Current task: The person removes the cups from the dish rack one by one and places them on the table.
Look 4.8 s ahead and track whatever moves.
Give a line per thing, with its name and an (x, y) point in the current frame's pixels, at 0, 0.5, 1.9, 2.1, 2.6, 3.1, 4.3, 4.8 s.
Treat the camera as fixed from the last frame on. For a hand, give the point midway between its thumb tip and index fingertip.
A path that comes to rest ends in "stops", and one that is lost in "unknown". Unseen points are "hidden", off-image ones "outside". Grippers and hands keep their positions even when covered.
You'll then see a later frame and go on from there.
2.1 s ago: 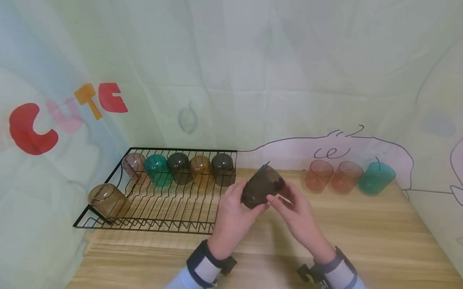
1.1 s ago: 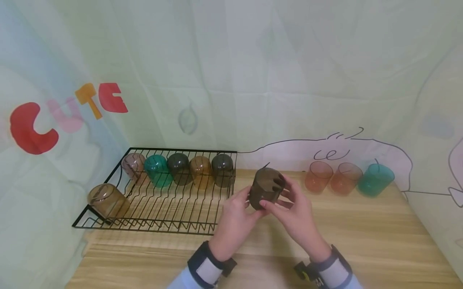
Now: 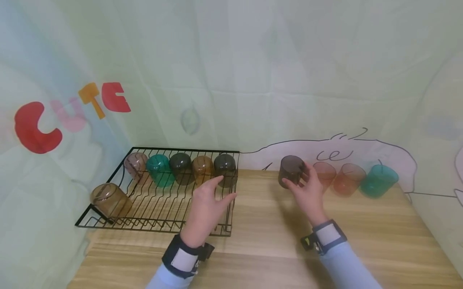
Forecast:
amber translucent cup: (111, 201) (111, 201) (111, 201) (111, 201) (111, 201) hidden (134, 195) (172, 180)
left hand: (222, 184) (221, 187) (203, 182) (196, 180) (163, 176) (129, 180) (133, 187) (161, 174)
right hand: (284, 170) (286, 171) (289, 184) (286, 187) (279, 193) (273, 196) (276, 193) (276, 189)

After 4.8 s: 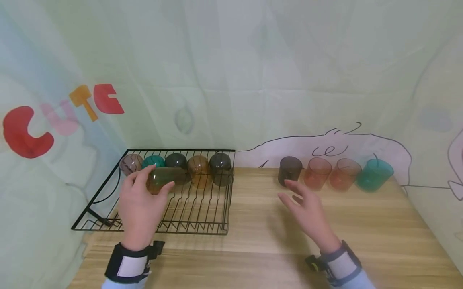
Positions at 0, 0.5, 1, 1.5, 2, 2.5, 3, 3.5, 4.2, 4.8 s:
amber translucent cup: (166, 180) (196, 174) (230, 175) (252, 182) (255, 185) (262, 185) (261, 185) (263, 173) stops
left hand: (156, 174) (191, 173) (216, 178) (236, 184) (245, 185) (251, 189) (250, 191) (241, 187) (236, 186) (235, 189)
right hand: (272, 187) (270, 185) (268, 185) (260, 187) (261, 185) (261, 182) (258, 183) (259, 173) (255, 169) (255, 169)

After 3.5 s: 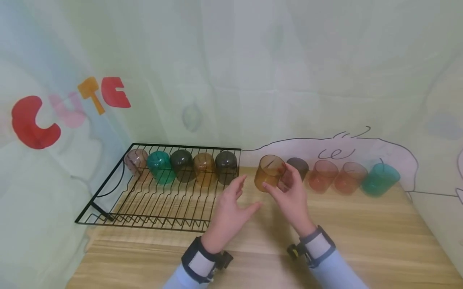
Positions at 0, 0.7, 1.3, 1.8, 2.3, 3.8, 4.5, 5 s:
left hand: (246, 187) (240, 186) (240, 189) (235, 186) (225, 174) (225, 163) (224, 165) (222, 167)
right hand: (264, 173) (260, 169) (261, 169) (261, 169) (263, 177) (267, 198) (264, 201) (263, 200)

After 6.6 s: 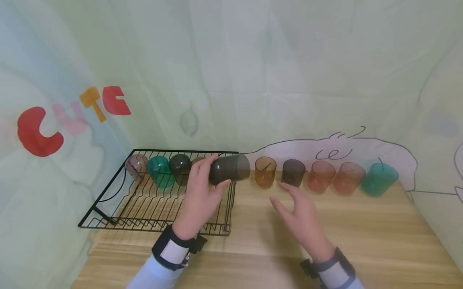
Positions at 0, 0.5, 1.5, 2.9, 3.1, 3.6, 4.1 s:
dark gray translucent cup: (231, 169) (248, 174) (259, 181) (262, 186) (270, 183) (327, 175) (386, 187)
left hand: (216, 169) (234, 180) (247, 185) (248, 190) (236, 183) (209, 175) (204, 178)
right hand: (266, 189) (263, 187) (258, 182) (256, 184) (264, 181) (319, 173) (378, 185)

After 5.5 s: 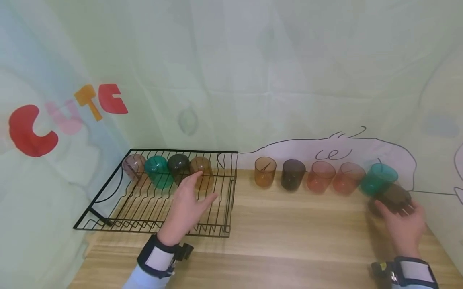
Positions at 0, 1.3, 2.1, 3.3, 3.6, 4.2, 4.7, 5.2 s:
amber translucent cup: (201, 169) (201, 169) (206, 170) (203, 180) (209, 171) (226, 161) (241, 169) (255, 178)
left hand: (201, 181) (202, 169) (201, 167) (198, 174) (201, 168) (212, 169) (229, 178) (240, 183)
right hand: (384, 198) (262, 188) (250, 196) (256, 191) (257, 190) (259, 188) (255, 185) (257, 182)

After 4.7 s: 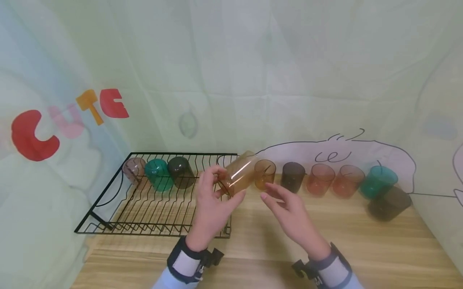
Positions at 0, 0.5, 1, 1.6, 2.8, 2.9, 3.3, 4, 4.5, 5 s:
amber translucent cup: (239, 173) (253, 182) (255, 184) (262, 189) (304, 185) (314, 184) (340, 189) (353, 199) stops
left hand: (228, 181) (240, 186) (244, 189) (249, 193) (226, 183) (222, 182) (216, 182) (213, 184) (213, 188) (194, 186)
right hand: (254, 188) (256, 185) (259, 183) (258, 184) (299, 183) (307, 182) (332, 186) (346, 196) stops

